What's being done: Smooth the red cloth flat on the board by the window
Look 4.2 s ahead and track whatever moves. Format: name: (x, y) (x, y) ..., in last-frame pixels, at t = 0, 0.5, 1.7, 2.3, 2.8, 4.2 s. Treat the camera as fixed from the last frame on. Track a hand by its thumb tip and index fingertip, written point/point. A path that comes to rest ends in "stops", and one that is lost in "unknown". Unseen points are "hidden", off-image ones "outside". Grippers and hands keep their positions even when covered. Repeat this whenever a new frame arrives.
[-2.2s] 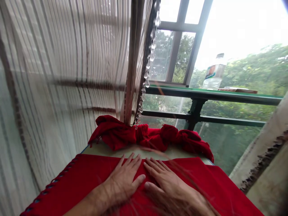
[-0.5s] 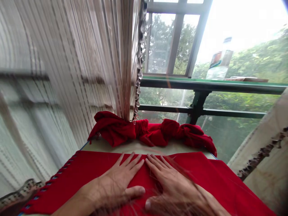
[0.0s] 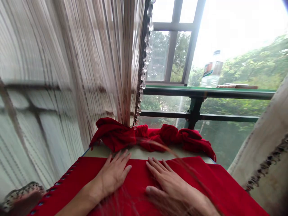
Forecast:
flat red cloth: (139, 183) (146, 179) (144, 176) (144, 177) (143, 177) (143, 175)
left hand: (132, 167)/(134, 155) (141, 180)/(142, 162) (137, 172)/(139, 160) (145, 180)/(141, 160) (137, 173)/(141, 159) (142, 179)/(143, 161)
right hand: (144, 191)/(145, 164) (145, 184)/(145, 160) (144, 181)/(144, 156) (147, 177)/(146, 159) (145, 175)/(147, 158) (144, 177)/(143, 161)

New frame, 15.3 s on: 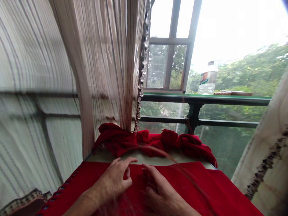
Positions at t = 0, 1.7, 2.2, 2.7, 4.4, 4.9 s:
flat red cloth: (139, 189) (134, 181) (129, 183) (126, 185) (131, 188) (138, 187)
left hand: (128, 182)/(137, 161) (126, 187)/(125, 167) (100, 184)/(101, 168) (94, 191)/(95, 172) unknown

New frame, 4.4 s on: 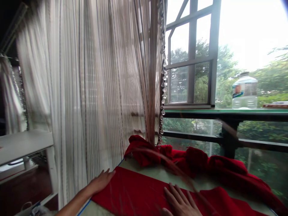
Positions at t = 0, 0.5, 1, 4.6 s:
flat red cloth: (155, 198) (162, 198) (156, 198) (168, 208)

